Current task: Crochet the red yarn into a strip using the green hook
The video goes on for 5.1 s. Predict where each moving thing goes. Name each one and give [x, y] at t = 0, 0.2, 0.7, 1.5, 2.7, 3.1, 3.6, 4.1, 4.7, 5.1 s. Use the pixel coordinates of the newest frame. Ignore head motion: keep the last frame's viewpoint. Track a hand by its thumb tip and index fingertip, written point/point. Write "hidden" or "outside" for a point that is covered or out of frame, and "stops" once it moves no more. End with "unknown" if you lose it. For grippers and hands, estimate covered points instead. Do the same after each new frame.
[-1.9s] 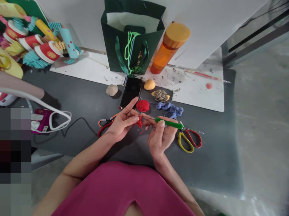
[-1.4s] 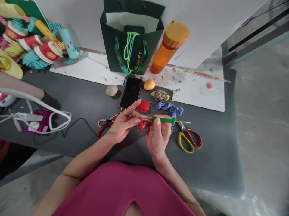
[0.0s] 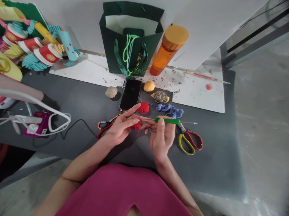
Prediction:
green crochet hook: [168, 121] [158, 120] [153, 129] [160, 117] [160, 121] [154, 130] [168, 126] [159, 124] stops
red crocheted yarn strip: [137, 125] [140, 128] [141, 125] [141, 128] [144, 126] [142, 125] [140, 122] [143, 125] [143, 123] [142, 127]
left hand: [140, 120]/[140, 106] [142, 122]/[143, 107] [142, 123]/[136, 101] [142, 124]/[143, 108] [144, 126]/[145, 109] [143, 122]/[141, 106] [140, 120]/[138, 104] [142, 122]/[138, 100] [143, 123]/[137, 100] [143, 123]/[136, 99]
right hand: [160, 118]/[157, 121] [153, 117]/[151, 119] [143, 121]/[144, 123] [153, 118]/[152, 118] [150, 120]/[151, 120] [144, 123]/[145, 123] [156, 122]/[156, 121] [148, 121]/[149, 121] [149, 120]/[149, 119] [147, 123]/[147, 122]

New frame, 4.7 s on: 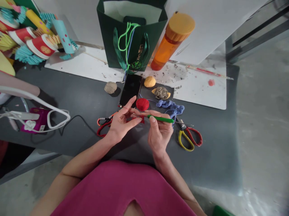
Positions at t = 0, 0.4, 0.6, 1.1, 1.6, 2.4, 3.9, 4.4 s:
green crochet hook: [161, 119] [160, 120] [153, 129] [167, 122] [164, 114] [159, 116] [161, 121] [167, 117]
left hand: [143, 119]/[137, 96] [143, 119]/[136, 94] [143, 119]/[135, 95] [140, 116]/[134, 97] [141, 116]/[140, 100] [142, 117]/[139, 100] [142, 116]/[142, 103] [141, 117]/[142, 104]
right hand: [149, 117]/[149, 116] [148, 119]/[148, 118] [142, 121]/[143, 120] [155, 119]/[155, 118] [158, 113]/[155, 115] [150, 115]/[150, 116] [150, 117]/[151, 118] [159, 115]/[156, 117]

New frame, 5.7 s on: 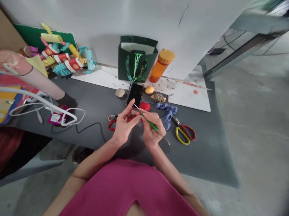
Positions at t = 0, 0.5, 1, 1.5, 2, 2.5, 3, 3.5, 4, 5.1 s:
green crochet hook: [150, 123] [153, 126] [152, 133] [170, 121] [162, 111] [151, 108] [152, 112] [157, 107] [145, 116] [151, 109]
red crocheted yarn strip: [141, 121] [142, 135] [132, 145] [138, 120] [140, 114] [140, 112] [136, 116] [134, 114] [135, 116] [138, 117]
left hand: [143, 116]/[136, 98] [140, 133]/[139, 109] [133, 143]/[135, 123] [141, 119]/[140, 98] [141, 111]/[142, 100] [140, 110]/[139, 97] [137, 109]/[134, 95] [135, 109]/[137, 98] [137, 109]/[135, 98] [138, 111]/[137, 100]
right hand: [143, 117]/[143, 118] [147, 126]/[147, 122] [145, 137]/[144, 131] [153, 120]/[151, 119] [151, 110]/[151, 110] [143, 107]/[143, 108] [143, 109]/[143, 109] [151, 106]/[150, 109] [138, 113]/[136, 110] [145, 107]/[144, 109]

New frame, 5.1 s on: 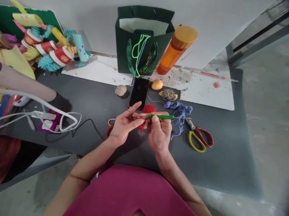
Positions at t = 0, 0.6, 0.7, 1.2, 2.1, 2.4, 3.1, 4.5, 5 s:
green crochet hook: [161, 117] [160, 117] [162, 113] [167, 112] [164, 123] [160, 124] [156, 123] [158, 122] [170, 118]
left hand: [144, 120]/[141, 103] [144, 120]/[136, 97] [143, 119]/[139, 99] [141, 118]/[139, 101] [141, 117]/[135, 97] [141, 117]/[141, 105] [143, 118]/[140, 101] [143, 119]/[138, 100] [141, 117]/[140, 103]
right hand: [153, 115]/[151, 116] [150, 116]/[150, 116] [153, 114]/[151, 115] [158, 113]/[156, 114] [149, 119]/[148, 119] [147, 120]/[147, 119] [144, 120]/[144, 119] [146, 120]/[144, 118] [161, 116]/[158, 117]

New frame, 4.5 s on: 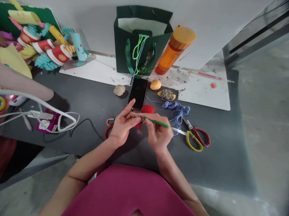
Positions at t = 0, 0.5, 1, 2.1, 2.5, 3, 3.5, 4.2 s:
green crochet hook: [156, 122] [168, 118] [149, 128] [162, 114] [167, 125] [165, 120] [159, 118] [159, 121]
red crocheted yarn strip: [139, 126] [137, 125] [139, 125] [140, 127] [140, 123] [140, 125] [146, 126] [143, 123]
left hand: [141, 118]/[137, 100] [140, 117]/[138, 103] [141, 118]/[134, 99] [141, 122]/[141, 105] [141, 120]/[138, 102] [141, 119]/[142, 105] [143, 121]/[142, 104] [142, 119]/[138, 103]
right hand: [144, 120]/[143, 118] [159, 116]/[156, 117] [140, 122]/[139, 121] [157, 114]/[153, 116] [152, 123]/[150, 122] [154, 117]/[153, 117] [149, 116]/[148, 116] [145, 119]/[145, 118]

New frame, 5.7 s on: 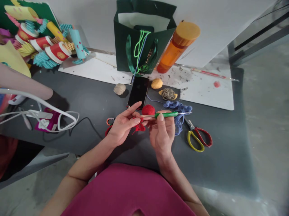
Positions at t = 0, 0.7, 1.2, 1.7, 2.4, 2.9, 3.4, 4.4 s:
green crochet hook: [166, 115] [162, 116] [164, 122] [170, 116] [165, 115] [159, 124] [172, 120] [160, 119]
left hand: [142, 119]/[141, 103] [143, 121]/[135, 98] [142, 120]/[139, 101] [141, 121]/[141, 104] [143, 123]/[142, 105] [142, 121]/[135, 98] [141, 121]/[141, 102] [143, 124]/[142, 102]
right hand: [158, 115]/[156, 115] [152, 116]/[152, 116] [152, 119]/[152, 118] [163, 115]/[160, 117] [160, 114]/[156, 116] [146, 121]/[147, 120] [161, 118]/[159, 119] [153, 119]/[150, 118]

